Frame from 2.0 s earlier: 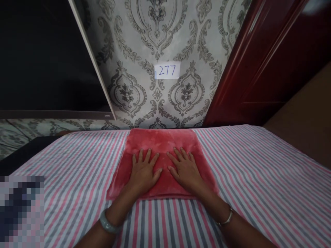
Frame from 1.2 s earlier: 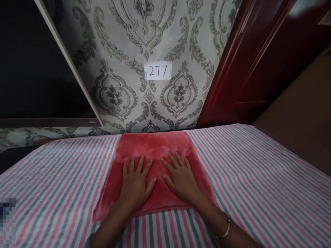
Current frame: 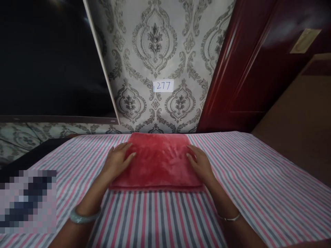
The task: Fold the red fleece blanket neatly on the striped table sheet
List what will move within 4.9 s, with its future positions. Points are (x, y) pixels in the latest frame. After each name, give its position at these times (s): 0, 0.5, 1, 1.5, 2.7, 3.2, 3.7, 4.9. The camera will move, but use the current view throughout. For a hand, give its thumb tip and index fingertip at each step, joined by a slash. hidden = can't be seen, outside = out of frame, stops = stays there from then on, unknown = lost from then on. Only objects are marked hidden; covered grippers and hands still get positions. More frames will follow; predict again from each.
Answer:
left hand: (134, 153)/(132, 145) (134, 163)/(133, 154) (133, 162)/(132, 153) (125, 158)/(125, 155) (127, 160)/(123, 152) (155, 160)/(155, 149) (159, 167)/(159, 156) (143, 159)/(141, 149)
right hand: (187, 154)/(185, 146) (182, 162)/(182, 153) (183, 163)/(182, 154) (192, 159)/(192, 151) (191, 160)/(194, 152) (170, 160)/(167, 150) (164, 167)/(164, 156) (181, 159)/(180, 148)

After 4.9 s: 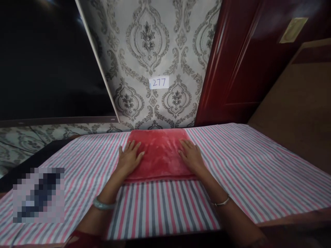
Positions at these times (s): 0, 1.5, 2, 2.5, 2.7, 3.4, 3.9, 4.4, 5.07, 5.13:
red fleece blanket: (159, 154) (159, 154) (160, 154) (159, 147) (154, 142) (162, 180) stops
left hand: (144, 153)/(141, 144) (133, 157)/(127, 150) (124, 181)/(127, 162) (116, 156)/(118, 147) (102, 129)/(101, 123) (140, 143)/(138, 147) (153, 147)/(149, 137) (161, 160)/(158, 149) stops
right hand: (180, 151)/(179, 142) (189, 153)/(192, 144) (196, 177)/(192, 158) (203, 152)/(198, 143) (212, 126)/(209, 122) (186, 144)/(185, 143) (171, 146)/(173, 136) (165, 156)/(167, 146) stops

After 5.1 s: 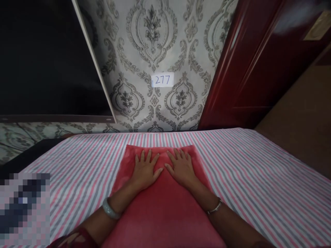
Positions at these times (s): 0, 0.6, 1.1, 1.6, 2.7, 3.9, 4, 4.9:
red fleece blanket: (162, 192) (162, 192) (161, 191) (158, 138) (164, 168) (164, 168) (164, 168) (179, 190)
left hand: (161, 168)/(158, 155) (130, 151)/(128, 151) (137, 153)/(137, 156) (111, 116)/(106, 109) (162, 175)/(161, 160) (131, 163)/(121, 156) unknown
right hand: (165, 164)/(168, 152) (196, 153)/(197, 148) (190, 152)/(189, 153) (213, 117)/(215, 105) (172, 177)/(171, 162) (204, 174)/(203, 163) (205, 175)/(203, 163) (244, 228)/(231, 217)

